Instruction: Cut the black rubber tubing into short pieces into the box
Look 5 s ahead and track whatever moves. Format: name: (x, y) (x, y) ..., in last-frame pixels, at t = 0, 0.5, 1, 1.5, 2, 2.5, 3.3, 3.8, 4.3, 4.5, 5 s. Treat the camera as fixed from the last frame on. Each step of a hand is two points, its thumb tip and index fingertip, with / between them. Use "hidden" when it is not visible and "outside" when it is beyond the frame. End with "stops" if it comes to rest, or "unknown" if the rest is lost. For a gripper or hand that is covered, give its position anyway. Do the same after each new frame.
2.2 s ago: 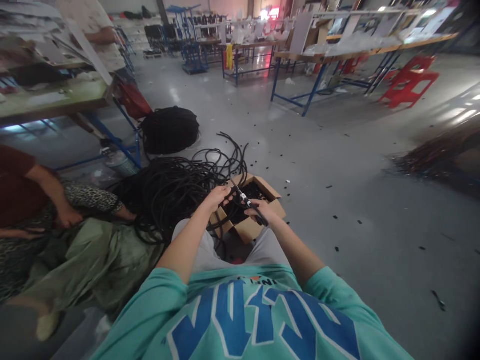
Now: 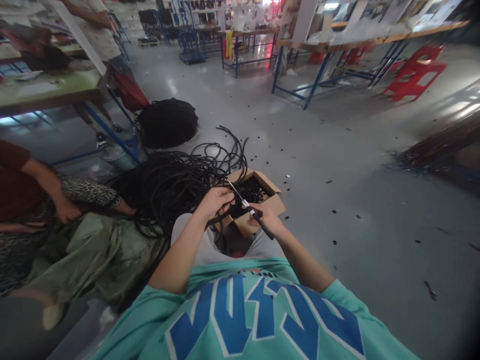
black-handled scissors: (246, 204) (247, 202) (246, 189) (250, 201) (246, 204) (246, 204) (246, 200) (245, 195) (250, 201) (248, 205) (246, 211)
long black rubber tubing: (232, 200) (233, 196) (234, 186) (229, 186) (232, 195) (233, 194) (233, 193) (232, 186) (229, 187) (230, 190) (231, 199)
left hand: (237, 195)/(234, 201) (236, 197)/(236, 197) (236, 181)/(236, 185) (231, 188)/(230, 187) (234, 195)/(236, 193) (237, 196)/(238, 194) (236, 196)/(238, 192) (234, 188)/(235, 193) (233, 189)/(232, 186) (234, 194)/(234, 189) (235, 202)/(236, 200)
right hand: (248, 222)/(240, 210) (247, 220)/(241, 206) (246, 200)/(244, 194) (248, 213)/(244, 203) (245, 220)/(239, 205) (246, 221)/(240, 207) (246, 217)/(240, 203) (246, 209)/(242, 202) (248, 216)/(245, 202) (248, 221)/(243, 206) (247, 231)/(241, 217)

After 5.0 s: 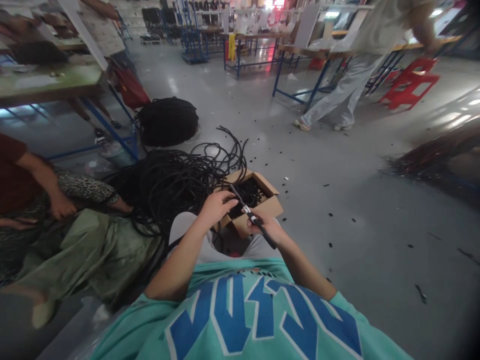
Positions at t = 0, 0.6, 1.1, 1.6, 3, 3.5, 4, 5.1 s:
black-handled scissors: (247, 210) (247, 208) (247, 205) (246, 201) (249, 212) (248, 213) (247, 214) (245, 194)
long black rubber tubing: (233, 198) (233, 197) (233, 197) (234, 194) (230, 196) (233, 200) (232, 199) (233, 186)
left hand: (237, 201)/(237, 199) (236, 201)/(236, 196) (236, 199)/(238, 197) (236, 192)/(236, 199) (235, 199)/(236, 196) (237, 204)/(239, 203) (236, 203)/(238, 202) (237, 187)/(236, 194)
right hand: (247, 230)/(241, 216) (248, 226)/(243, 216) (247, 222)/(241, 209) (246, 217)/(240, 205) (245, 228)/(242, 213) (245, 230)/(243, 212) (248, 231)/(244, 221) (245, 209)/(242, 201)

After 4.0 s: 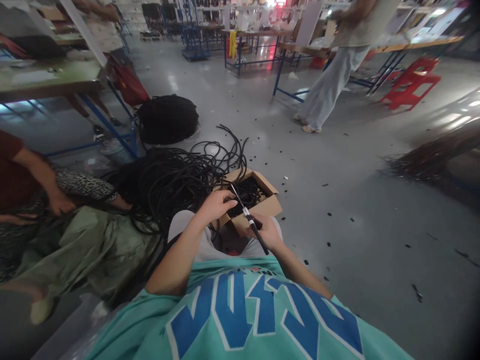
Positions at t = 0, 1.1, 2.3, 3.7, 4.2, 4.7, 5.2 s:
black-handled scissors: (247, 213) (245, 193) (247, 187) (249, 210) (248, 209) (243, 188) (244, 195)
long black rubber tubing: (232, 198) (233, 185) (233, 181) (234, 198) (233, 198) (235, 180) (235, 175)
left hand: (235, 202)/(237, 200) (236, 186)/(235, 192) (237, 179)/(239, 182) (237, 202)/(239, 199) (236, 200)/(237, 197) (235, 181)/(234, 178) (236, 177)/(236, 174)
right hand: (247, 230)/(243, 220) (244, 208)/(241, 200) (243, 196)/(244, 192) (248, 226)/(244, 215) (249, 226)/(244, 217) (240, 198)/(239, 193) unknown

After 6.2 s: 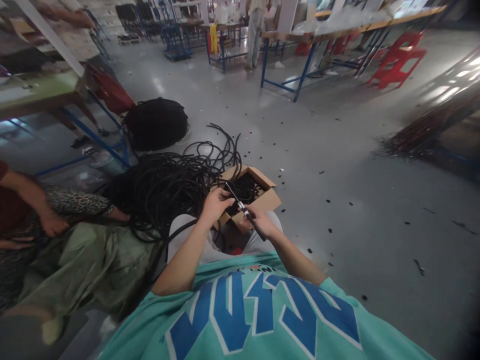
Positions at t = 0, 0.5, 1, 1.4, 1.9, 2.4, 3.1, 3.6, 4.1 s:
black-handled scissors: (241, 206) (238, 195) (237, 187) (236, 187) (239, 186) (241, 182) (242, 191) stops
long black rubber tubing: (229, 197) (227, 187) (225, 179) (226, 178) (230, 176) (235, 178) (237, 188) stops
left hand: (234, 200)/(230, 196) (230, 188)/(231, 186) (228, 178)/(229, 185) (230, 179)/(229, 183) (231, 177)/(230, 177) (236, 179)/(236, 180) (239, 187)/(239, 189) stops
right hand: (240, 221)/(236, 210) (241, 209)/(238, 204) (237, 198)/(235, 194) (239, 198)/(237, 197) (240, 195)/(239, 194) (241, 190)/(240, 190) (243, 195)/(241, 195) stops

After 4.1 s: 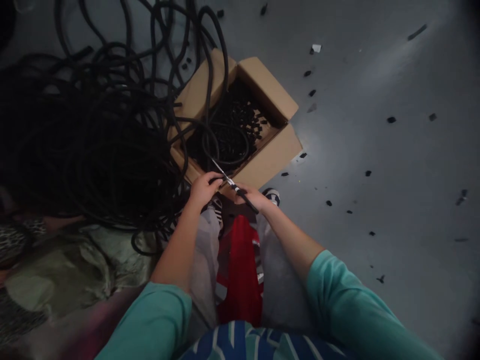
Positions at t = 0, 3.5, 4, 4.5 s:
black-handled scissors: (232, 184) hidden (228, 176) (223, 179)
long black rubber tubing: (217, 180) hidden (231, 163) (227, 167)
right hand: (236, 202)/(228, 189) (330, 191)/(329, 190) (259, 190)/(256, 191) (253, 203)/(250, 204)

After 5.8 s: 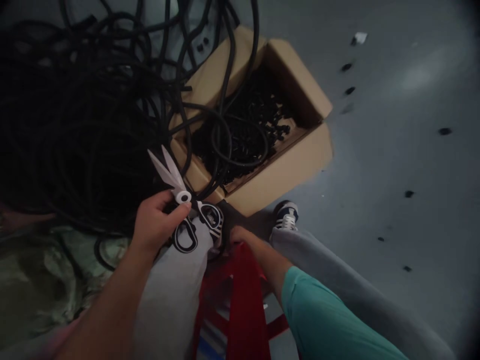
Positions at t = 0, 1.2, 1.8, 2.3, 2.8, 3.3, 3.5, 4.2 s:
black-handled scissors: (185, 200) (313, 212) (354, 204) (296, 173) (260, 185) (239, 188) (235, 191) (230, 199)
long black rubber tubing: (203, 192) hidden (146, 328) (200, 184) (210, 179) (188, 171) (187, 173) (197, 184)
right hand: (227, 238)/(230, 236) (289, 264)/(283, 221) (331, 236)/(326, 217) (290, 227)/(279, 188) (249, 219)/(250, 194) (246, 227)/(233, 191) (246, 228)/(228, 186) (242, 236)/(220, 197)

